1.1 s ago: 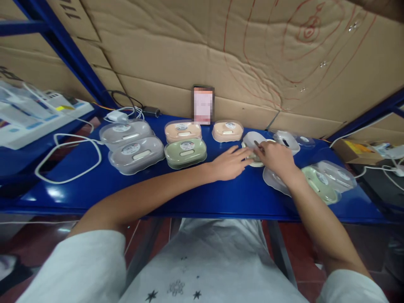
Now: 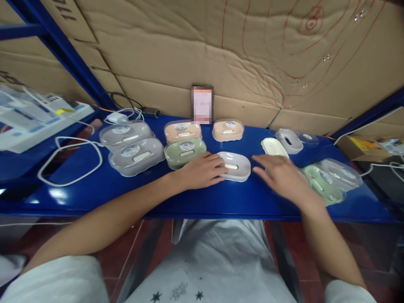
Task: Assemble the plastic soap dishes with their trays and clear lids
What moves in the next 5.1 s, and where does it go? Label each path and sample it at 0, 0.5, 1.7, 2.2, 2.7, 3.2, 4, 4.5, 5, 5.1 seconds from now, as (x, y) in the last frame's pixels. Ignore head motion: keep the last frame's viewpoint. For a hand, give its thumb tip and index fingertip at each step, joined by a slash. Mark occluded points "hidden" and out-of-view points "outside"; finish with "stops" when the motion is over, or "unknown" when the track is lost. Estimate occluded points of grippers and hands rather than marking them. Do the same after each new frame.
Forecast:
grey soap dish insert: (232, 166) (228, 165) (228, 168) (224, 169) (229, 166) (241, 164) (258, 142) stops
clear lid with sticker: hidden hidden (242, 152) (224, 164) (229, 161) (241, 159) (259, 136) stops
grey soap dish insert: (289, 141) (289, 141) (289, 141) (289, 141) (289, 141) (289, 141) (289, 141) (292, 147) (235, 159) (231, 160)
cream soap dish tray: (275, 149) hidden (248, 153) (248, 153) (246, 149) (258, 146) (251, 157) (234, 164) (233, 171) (230, 175)
left hand: (223, 178)/(226, 172) (220, 178)/(218, 172) (218, 179)/(223, 159) (216, 178)/(223, 164) (219, 176)/(220, 165) (235, 175)/(234, 166) (235, 174)/(246, 167) (224, 174)/(226, 174) (221, 171)/(233, 160) (221, 174)/(227, 165)

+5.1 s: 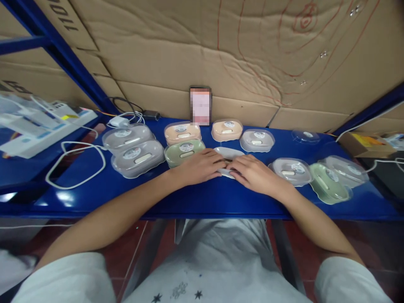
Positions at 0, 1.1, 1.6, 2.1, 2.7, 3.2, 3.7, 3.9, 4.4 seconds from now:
grey soap dish insert: (228, 160) (231, 158) (231, 158) (238, 173) stops
cream soap dish tray: (230, 175) (233, 170) (234, 169) (240, 186) hidden hidden hidden hidden hidden
clear lid with sticker: (307, 136) hidden hidden (301, 131) (235, 168) stops
left hand: (222, 174)/(227, 166) (224, 173)/(232, 167) (223, 172)/(231, 167) (230, 185)/(236, 169) (232, 189)/(243, 162) (232, 186)/(243, 163) (232, 186)/(245, 166) (233, 185)/(245, 165) (235, 198)/(253, 183)

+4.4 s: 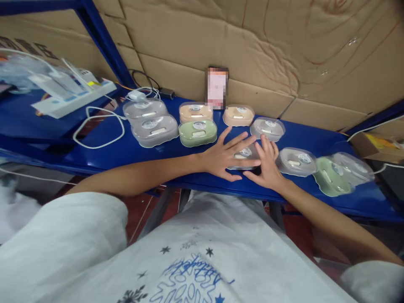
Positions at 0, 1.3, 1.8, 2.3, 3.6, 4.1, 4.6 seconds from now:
left hand: (239, 177)/(259, 164) (230, 160)/(240, 150) unknown

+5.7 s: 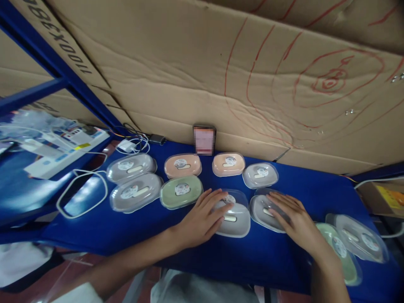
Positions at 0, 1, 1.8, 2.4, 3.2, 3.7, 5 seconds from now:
clear lid with sticker: (230, 162) (230, 162) (233, 158) (239, 157) stops
grey soap dish insert: (260, 176) (253, 179) (243, 182) (243, 182) (243, 182) (255, 182) (264, 173)
grey soap dish insert: (231, 220) (229, 203) (229, 200) (228, 205) (228, 216) stops
clear lid with sticker: (229, 200) (229, 189) stops
grey soap dish insert: (270, 213) (272, 224) stops
green soap dish insert: (181, 192) (181, 192) (181, 192) (181, 192) (181, 192) (189, 203) (189, 205)
clear lid with sticker: (181, 163) (181, 163) (181, 163) (181, 163) (181, 163) (181, 163) (175, 150)
left hand: (222, 219)/(233, 208) (225, 219)/(234, 218) (227, 227)/(238, 218) (227, 229)/(237, 223) (177, 202)/(182, 192) (190, 216)/(195, 208) (173, 161)/(176, 157)
right hand: (272, 210)/(266, 196) (255, 194)/(250, 184) (240, 166)/(237, 154) (235, 169)/(229, 164) (234, 175)/(227, 167) (270, 195)/(260, 184) (286, 238)/(277, 221)

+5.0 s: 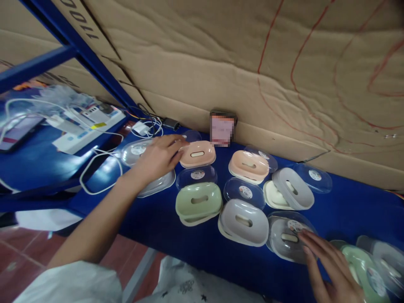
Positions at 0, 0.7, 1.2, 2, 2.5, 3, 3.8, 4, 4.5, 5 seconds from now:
grey soap dish insert: (290, 238) (290, 238) (290, 238) (290, 235) (279, 214) stops
clear lid with sticker: (294, 227) (294, 227) (294, 225) (281, 199) stops
cream soap dish tray: hidden hidden hidden (296, 275) (292, 261) stops
green soap dish insert: (199, 200) (199, 200) (203, 198) (205, 218) (205, 218) (205, 218) (205, 218) (205, 218) (191, 204) (189, 201)
green soap dish insert: (361, 271) (361, 271) (361, 271) (361, 271) (361, 271) (361, 271) (327, 238) (329, 244) (311, 194) (311, 194)
clear lid with sticker: (375, 281) (375, 281) (375, 281) (375, 281) (372, 277) (371, 276) (344, 190) stops
grey soap dish insert: (385, 263) (385, 263) (385, 263) (385, 263) (385, 263) (385, 263) (385, 263) (385, 263) (385, 263) (335, 253)
clear lid with sticker: (395, 270) (395, 270) (395, 270) (395, 270) (395, 270) (395, 270) (395, 270) (395, 270) (395, 270) (355, 260)
left hand: (184, 152)/(189, 146) (200, 160)/(202, 154) (208, 221)/(227, 217) outside/(279, 293) outside/(286, 295) outside/(309, 271) (199, 231)/(211, 231) (202, 230)/(214, 232) (194, 217)/(198, 207) (216, 234)/(230, 235)
right hand: (306, 258)/(298, 239) (265, 256)/(254, 242) (305, 250)/(304, 226) (291, 253)/(284, 231) (339, 275)/(374, 266) (356, 279)/(379, 269) (309, 236)/(322, 228) (313, 245)/(319, 233) (348, 229)/(351, 211) unknown

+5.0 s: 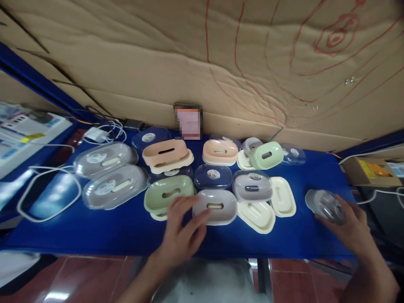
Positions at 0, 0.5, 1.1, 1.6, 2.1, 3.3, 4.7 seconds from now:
grey soap dish insert: (298, 207) (234, 207) (208, 198) (236, 145) (244, 143) stops
clear lid with sticker: (313, 206) (251, 201) (247, 141) hidden hidden hidden hidden
cream soap dish tray: hidden hidden hidden (203, 193) (218, 184) (226, 173) (226, 173)
grey soap dish insert: (116, 187) (116, 187) (116, 187) (116, 187) (116, 187) (115, 196) (230, 158)
clear lid with sticker: (105, 187) (105, 187) (105, 187) (105, 187) (105, 187) (95, 199) (193, 173)
left hand: (198, 219)/(209, 213) (246, 236)/(219, 182) (224, 220)/(197, 172) (216, 204)/(186, 175) (204, 212)/(182, 178) (111, 208)/(89, 198) (183, 194)/(182, 175)

